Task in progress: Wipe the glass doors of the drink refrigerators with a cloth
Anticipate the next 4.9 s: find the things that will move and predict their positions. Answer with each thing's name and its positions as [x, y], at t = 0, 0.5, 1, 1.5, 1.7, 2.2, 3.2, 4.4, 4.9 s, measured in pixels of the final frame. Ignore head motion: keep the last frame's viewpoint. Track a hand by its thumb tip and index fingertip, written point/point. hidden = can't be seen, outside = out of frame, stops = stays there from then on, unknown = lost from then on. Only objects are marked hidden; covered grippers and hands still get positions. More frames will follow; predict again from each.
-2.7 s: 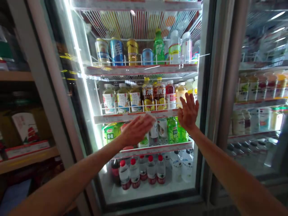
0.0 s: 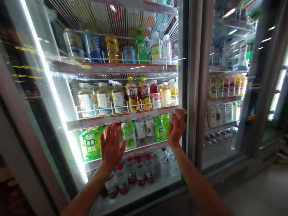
small white cloth: [179, 115] [173, 120] [171, 124] [161, 135] [165, 136] [157, 141] [136, 159] [68, 179] [114, 162]
left hand: [124, 139]/[121, 128] [124, 140]/[121, 129] [125, 141]/[121, 129] [122, 155]/[120, 145] [122, 157]/[120, 146] [119, 171]/[118, 158] [118, 178]/[115, 164] [67, 201]/[54, 187] [96, 177]/[88, 164]
right hand: [167, 124]/[168, 114] [163, 130]/[164, 120] [163, 133]/[164, 124] [157, 146]/[155, 137] [157, 147]/[157, 137] [150, 153]/[151, 143] [142, 168]/[137, 160] [79, 186]/[65, 185] [121, 163]/[110, 161]

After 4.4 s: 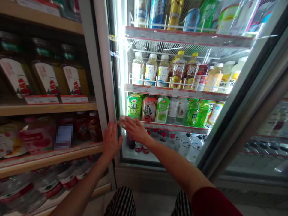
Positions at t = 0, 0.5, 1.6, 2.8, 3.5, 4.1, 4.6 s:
small white cloth: [124, 122] [153, 124] [197, 113] [245, 104] [211, 98] [181, 99] [159, 109]
left hand: [122, 135]/[117, 123] [140, 128]/[138, 116] [172, 123]/[178, 112] [181, 118]/[188, 107] [167, 111]/[172, 98] [160, 108]/[161, 94] [151, 110]/[151, 97]
right hand: [129, 129]/[122, 125] [158, 127]/[151, 121] [193, 123]/[191, 114] [220, 113]/[229, 102] [197, 109]/[202, 98] [180, 109]/[180, 98] [167, 115]/[162, 107]

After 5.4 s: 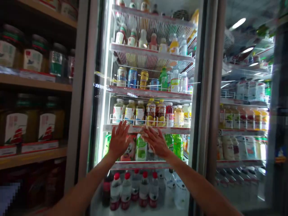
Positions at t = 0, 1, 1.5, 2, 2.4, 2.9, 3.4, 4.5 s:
small white cloth: [147, 132] [181, 89] [156, 96] [158, 101] [159, 107] [144, 108] [126, 105] [141, 105]
left hand: [129, 134]/[130, 123] [129, 103]/[127, 93] [129, 104]/[127, 93] [159, 105]/[158, 95] [158, 111]/[158, 101] [141, 112]/[142, 104] [129, 112]/[129, 104] [136, 107]/[139, 99]
right hand: [151, 136]/[144, 128] [169, 97]/[170, 87] [158, 106]/[155, 97] [154, 115]/[155, 103] [175, 115]/[176, 107] [169, 119]/[173, 109] [166, 120]/[171, 110] [164, 113]/[168, 103]

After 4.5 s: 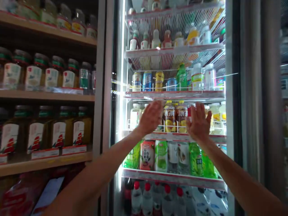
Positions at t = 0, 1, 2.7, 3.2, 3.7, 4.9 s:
small white cloth: [157, 109] [136, 14] outside outside outside hidden
framed glass refrigerator door: [170, 102] [170, 102] [170, 102] [162, 99] [150, 94] hidden
left hand: [152, 111]/[154, 102] [148, 27]/[147, 17] outside unknown
right hand: [186, 117]/[191, 104] [196, 32]/[200, 17] outside unknown

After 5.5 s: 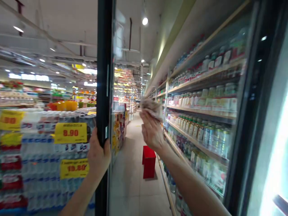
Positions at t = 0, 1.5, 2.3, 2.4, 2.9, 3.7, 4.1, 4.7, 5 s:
small white cloth: [151, 110] [236, 122] [211, 129] [225, 131] [190, 117] [133, 110] [139, 96] [128, 108] [181, 87]
framed glass refrigerator door: [178, 120] [163, 127] [167, 125] [169, 128] [171, 128] [180, 128] [183, 124] [178, 125] [174, 129]
left hand: [107, 140]/[92, 128] [140, 143]/[136, 127] [140, 143]/[136, 129] [140, 143]/[136, 129] [135, 144]/[136, 131] [129, 136]/[124, 118] [139, 121]/[137, 100] [125, 113]/[121, 94] [124, 123]/[119, 105]
right hand: [149, 121]/[144, 108] [206, 125]/[211, 113] [194, 141]/[195, 129] [200, 138]/[206, 125] [180, 132]/[180, 120] [131, 135]/[125, 129] [145, 93]/[141, 93] [125, 128]/[119, 112] [173, 94]/[173, 80]

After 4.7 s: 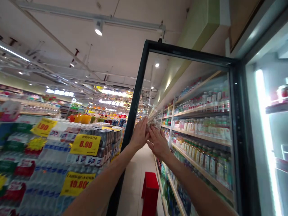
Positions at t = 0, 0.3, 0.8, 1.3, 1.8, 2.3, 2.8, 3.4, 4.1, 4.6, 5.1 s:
small white cloth: [151, 127] [184, 117] [208, 121] [214, 130] [191, 120] [159, 154] [146, 119] [165, 163] [166, 154] [173, 155] [162, 120]
left hand: [148, 130]/[148, 119] [147, 137]/[145, 125] [151, 138]/[148, 126] [150, 144]/[149, 133] [148, 146]/[149, 135] [155, 159]/[158, 149] [152, 132]/[153, 124] [159, 156]/[165, 149] [161, 157]/[167, 150] [169, 155]/[177, 150] [167, 140]/[171, 131]
right hand: [148, 140]/[145, 129] [178, 121]/[178, 113] [197, 124]/[199, 116] [200, 133]/[203, 125] [180, 131]/[180, 122] [164, 163]/[159, 156] [174, 149]/[173, 139] [175, 151]/[173, 141] [187, 146]/[189, 135] [191, 146]/[193, 136] [192, 147]/[194, 137]

